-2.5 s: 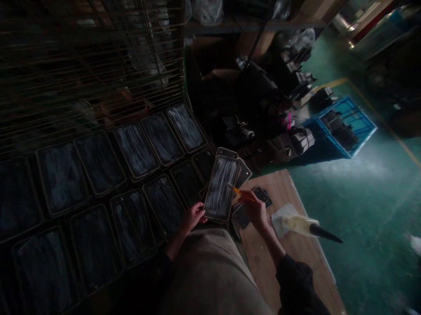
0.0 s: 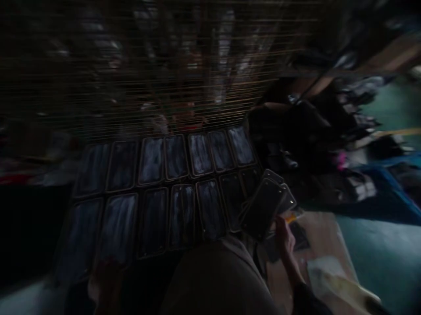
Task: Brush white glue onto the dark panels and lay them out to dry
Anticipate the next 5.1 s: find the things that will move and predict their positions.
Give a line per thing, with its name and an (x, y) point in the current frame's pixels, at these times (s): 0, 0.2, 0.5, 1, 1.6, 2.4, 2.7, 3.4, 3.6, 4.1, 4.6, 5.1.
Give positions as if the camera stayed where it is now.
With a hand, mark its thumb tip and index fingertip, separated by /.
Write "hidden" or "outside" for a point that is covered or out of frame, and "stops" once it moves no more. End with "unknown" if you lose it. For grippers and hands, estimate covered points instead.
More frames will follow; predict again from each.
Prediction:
yellow-handled glue brush: (291, 219) (300, 218) (299, 205) (284, 215) (275, 230) (275, 222) (283, 191) (263, 238) (281, 231) (277, 214) (291, 195) (282, 232)
right hand: (279, 225)/(277, 217) (290, 225)/(284, 216) (298, 212)/(294, 204) (285, 223)/(281, 217) (285, 229)/(276, 229) (281, 224)/(274, 220) (284, 198)/(278, 194) (274, 244)/(266, 240) (286, 237)/(279, 233) (286, 215)/(279, 214) (298, 199)/(291, 195) (286, 241)/(283, 235)

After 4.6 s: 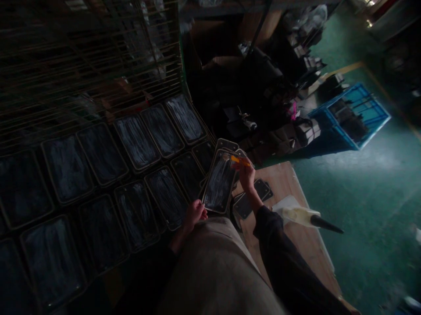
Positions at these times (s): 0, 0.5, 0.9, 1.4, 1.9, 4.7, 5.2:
yellow-handled glue brush: (237, 160) (232, 199) (229, 211) (238, 203) (247, 180) (288, 219) (306, 233)
dark tan-edged panel: (220, 181) (221, 181) (222, 181) (222, 181) (222, 181) (98, 229) (98, 229)
right hand: (242, 162)/(238, 160) (236, 206)/(233, 201) (233, 216)/(230, 211) (244, 207)/(240, 205) (252, 182)/(247, 180) (293, 222)/(288, 218) (314, 234)/(304, 229)

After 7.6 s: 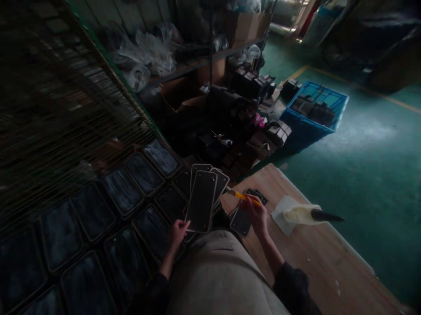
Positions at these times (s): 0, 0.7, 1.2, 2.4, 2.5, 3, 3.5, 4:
yellow-handled glue brush: (241, 196) (207, 181) (204, 207) (191, 229) (192, 225) (195, 176) (187, 217) (201, 221)
right hand: (248, 200)/(245, 196) (208, 184)/(206, 181) (206, 215)/(205, 212) (196, 229)/(195, 228) (196, 224)/(194, 224) (196, 181)/(196, 178) (192, 223)/(189, 222) (204, 222)/(203, 222)

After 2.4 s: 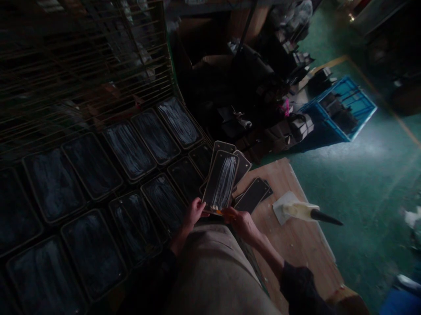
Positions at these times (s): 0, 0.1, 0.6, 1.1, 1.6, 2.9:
yellow-handled glue brush: (220, 213) (221, 209) (229, 158) (215, 199) (229, 206) (234, 186)
right hand: (226, 214)/(222, 212) (227, 209)/(223, 208) (231, 163)/(229, 159) (221, 206)/(216, 204) (235, 209)/(231, 207) (239, 196)/(235, 192)

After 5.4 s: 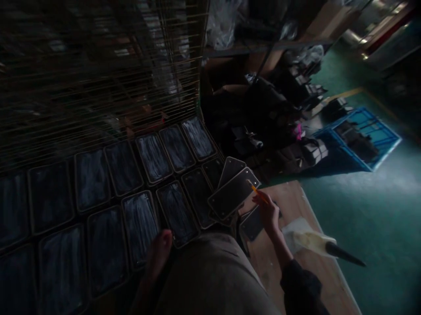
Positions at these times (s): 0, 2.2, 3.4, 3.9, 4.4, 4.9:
yellow-handled glue brush: (255, 190) (256, 192) (252, 197) (250, 198) (249, 199) (171, 197)
dark tan-edged panel: (234, 194) (232, 187) (225, 190) stops
left hand: (180, 229)/(180, 227) (220, 203)/(215, 205) (144, 199)/(145, 201) stops
right hand: (259, 199)/(256, 192) (243, 202)/(243, 194) (237, 202)/(240, 195) (236, 203)/(240, 196) (234, 204)/(238, 197) (165, 217)/(156, 211)

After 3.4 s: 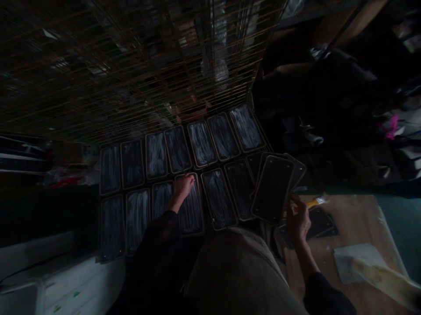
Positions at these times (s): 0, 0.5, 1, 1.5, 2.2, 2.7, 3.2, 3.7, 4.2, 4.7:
yellow-handled glue brush: (312, 204) (309, 204) (308, 205) (219, 183) (233, 188) (266, 203) (285, 207) (283, 206) (281, 206) (277, 205)
left hand: (194, 181)/(194, 182) (194, 181)/(195, 182) (193, 181)/(194, 182) (192, 182)/(193, 182) (200, 201)/(199, 201) (212, 222)/(212, 222) stops
right hand: (289, 205)/(294, 198) (288, 205)/(293, 199) (287, 206)/(292, 199) (212, 200)/(205, 193) (226, 204)/(219, 197) (254, 221)/(251, 211) (270, 220)/(268, 210) (270, 221)/(267, 212) (268, 220)/(265, 210) (267, 220)/(262, 210)

